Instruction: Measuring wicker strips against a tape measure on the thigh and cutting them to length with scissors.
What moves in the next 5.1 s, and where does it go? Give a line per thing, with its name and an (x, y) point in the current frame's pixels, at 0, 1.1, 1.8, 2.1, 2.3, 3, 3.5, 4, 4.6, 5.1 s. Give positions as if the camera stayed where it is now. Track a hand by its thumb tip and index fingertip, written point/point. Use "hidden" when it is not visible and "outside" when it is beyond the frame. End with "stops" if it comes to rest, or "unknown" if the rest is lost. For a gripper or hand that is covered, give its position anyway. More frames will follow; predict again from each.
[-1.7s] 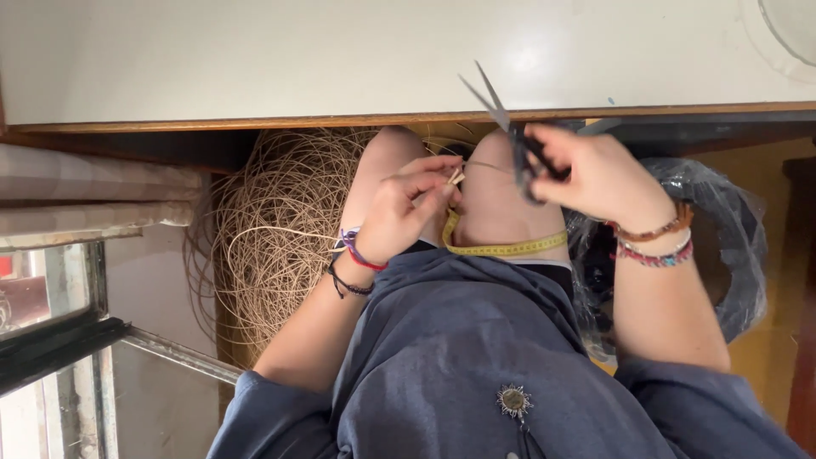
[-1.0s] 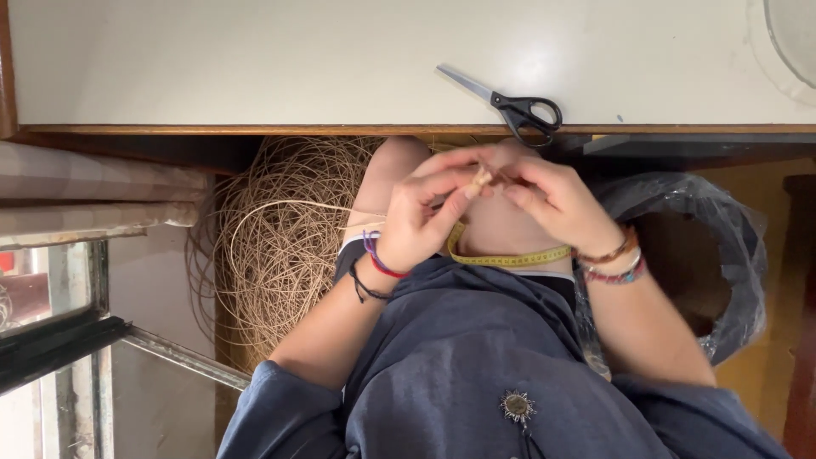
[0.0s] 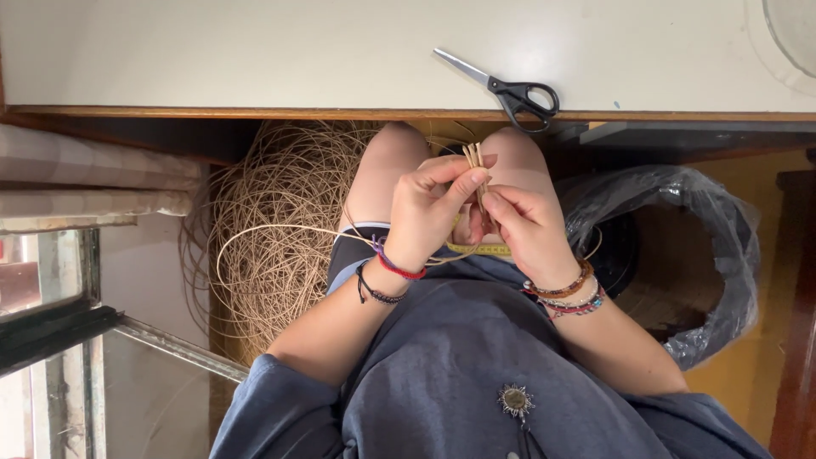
bundle of wicker strips: (477, 166) (505, 189) (514, 180) (491, 176) (521, 217) (527, 212) (472, 192) (472, 172) (468, 182) (465, 189)
left hand: (491, 173)/(487, 164) (456, 195)/(462, 201) (440, 191)/(437, 212) (385, 199)/(382, 164) (530, 232)/(527, 180) (542, 223)/(537, 174) (412, 212)/(398, 157) (372, 180)/(358, 190) (384, 196)/(372, 200) (404, 204)/(425, 194)
right hand: (473, 188)/(469, 220) (575, 196)/(570, 202) (592, 194)/(582, 182) (608, 193)/(603, 183) (533, 217)/(525, 212) (539, 211)/(535, 212) (578, 202)/(568, 189) (609, 190)/(607, 181) (575, 191)/(569, 183) (540, 196)/(536, 190)

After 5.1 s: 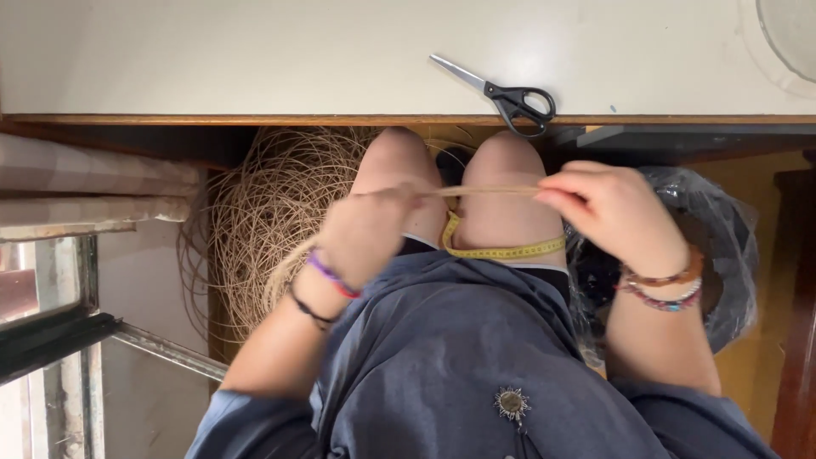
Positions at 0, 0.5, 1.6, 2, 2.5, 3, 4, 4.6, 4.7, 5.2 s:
black-handled scissors: (495, 92) (495, 92) (495, 92) (495, 92) (522, 93) (499, 204) (508, 156) (510, 80) stops
bundle of wicker strips: (465, 190) (475, 214) (474, 215) (473, 202) (437, 179) (442, 182) (445, 166) (460, 161) (459, 149) (464, 139)
left hand: (404, 205)/(426, 195) (471, 223)/(468, 216) (464, 229)/(445, 231) (474, 201)/(470, 203) (433, 187)/(435, 184) (441, 186)/(442, 185) (437, 176)/(442, 198) (456, 167)/(463, 192) (458, 158)/(467, 182) (465, 150)/(486, 148)
right hand: (542, 197)/(537, 190) (494, 213)/(492, 214) (512, 212)/(520, 220) (514, 147)/(511, 136) (531, 125)/(530, 85) (504, 248)/(492, 229) (504, 207)/(506, 174) (509, 133)/(498, 116) (502, 168)/(504, 158) (470, 182)/(464, 206)

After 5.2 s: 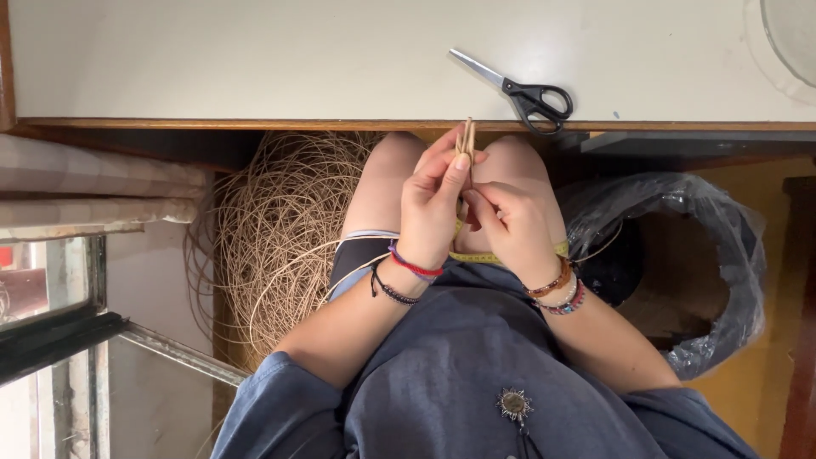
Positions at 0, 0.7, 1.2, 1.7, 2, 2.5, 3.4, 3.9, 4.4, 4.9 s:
bundle of wicker strips: (465, 147) (501, 186) (501, 186) (501, 185) (499, 186) (478, 168) (498, 223) (493, 188) (510, 201) (515, 234)
left hand: (466, 158)/(486, 156) (500, 196)/(510, 206) (500, 198)/(510, 204) (499, 196)/(510, 206) (503, 195)/(514, 208) (475, 177)/(488, 178) (463, 231)/(468, 250) (387, 196)/(416, 180) (464, 217)/(466, 216) (524, 258)/(521, 190)
right hand: (471, 188)/(465, 212) (498, 185)/(495, 150) (492, 192)/(487, 160) (496, 187)/(488, 155) (493, 189)/(487, 160) (492, 188)/(479, 174) (539, 232)/(562, 247) (612, 208)/(611, 227) (580, 211)/(575, 218) (535, 236)/(557, 243)

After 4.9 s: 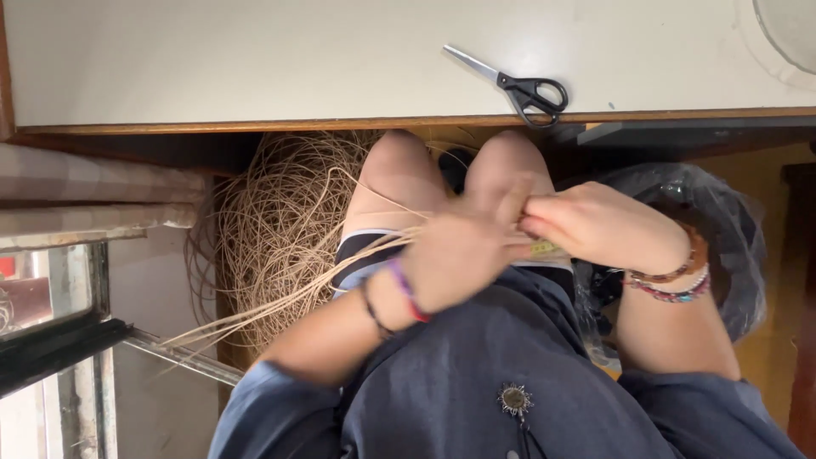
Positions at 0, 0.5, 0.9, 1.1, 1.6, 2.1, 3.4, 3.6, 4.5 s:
bundle of wicker strips: (513, 227) (479, 188) (494, 195) (474, 183) (493, 190) (496, 208) (453, 201) (477, 215) (482, 194)
left hand: (523, 250)/(518, 182) (394, 212)/(386, 209) (452, 204)/(452, 208) (379, 195)/(362, 206) (442, 202)/(442, 207) (504, 232)/(487, 165) (424, 229)/(405, 175) (476, 226)/(468, 200) (486, 210)/(480, 169)
right hand: (533, 228)/(555, 235) (612, 189)/(603, 204) (581, 201)/(579, 207) (612, 194)/(607, 209) (581, 203)/(573, 203) (524, 216)/(524, 217) (520, 202)/(515, 194) (482, 213)/(483, 216) (495, 187)/(497, 185)

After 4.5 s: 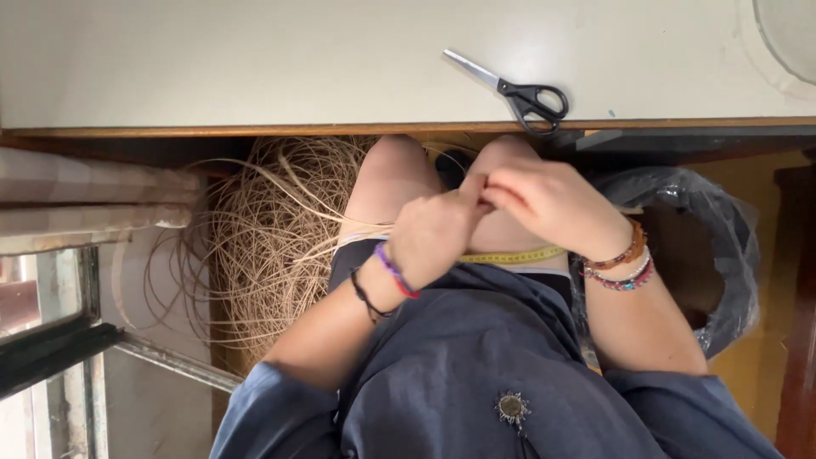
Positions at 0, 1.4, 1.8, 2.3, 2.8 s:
black-handled scissors: (507, 89) (492, 202) (511, 199) (529, 75) (527, 77)
bundle of wicker strips: (482, 200) (456, 200) (472, 198) (463, 172) (461, 181)
left hand: (486, 216)/(481, 174) (451, 211)/(450, 226) (469, 215)/(472, 238) (460, 186)/(459, 214) (454, 194)/(458, 217)
right hand: (495, 194)/(497, 192) (489, 232)/(488, 230) (508, 240)/(518, 240) (554, 105)/(560, 79) (526, 174)/(518, 168)

